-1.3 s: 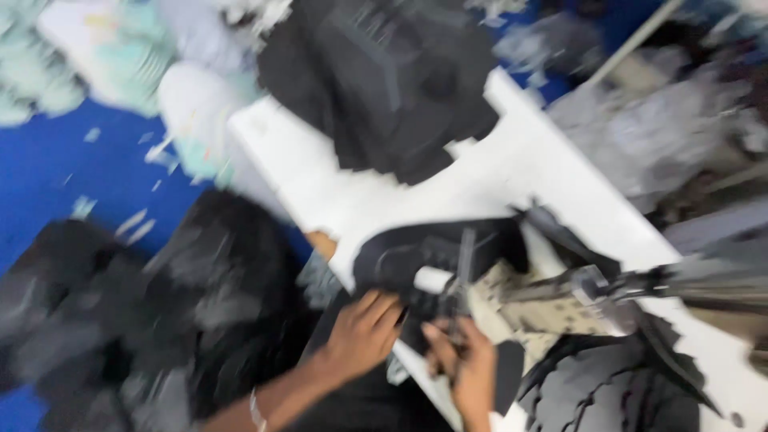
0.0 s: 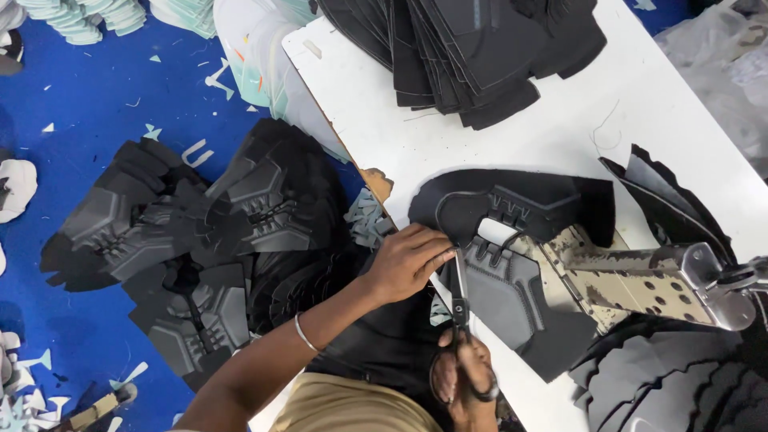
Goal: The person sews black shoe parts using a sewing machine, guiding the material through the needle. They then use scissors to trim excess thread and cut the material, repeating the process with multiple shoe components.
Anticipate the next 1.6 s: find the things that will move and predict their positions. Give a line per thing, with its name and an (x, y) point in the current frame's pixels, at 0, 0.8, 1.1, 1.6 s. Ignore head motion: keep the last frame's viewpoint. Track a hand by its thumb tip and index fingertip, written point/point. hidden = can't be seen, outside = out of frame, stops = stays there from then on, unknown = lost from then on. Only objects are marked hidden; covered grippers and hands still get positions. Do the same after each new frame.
black-handled scissors: (460, 314) (501, 267) (503, 261) (452, 314)
black and gray shoe upper: (498, 254) (490, 269) (495, 266) (504, 264)
left hand: (451, 254)/(448, 244) (437, 216)/(407, 223) (449, 248)/(442, 237) (448, 235)/(439, 229)
right hand: (468, 343)/(444, 342) (474, 277)/(476, 284) (474, 286)/(476, 291) (462, 344)/(432, 335)

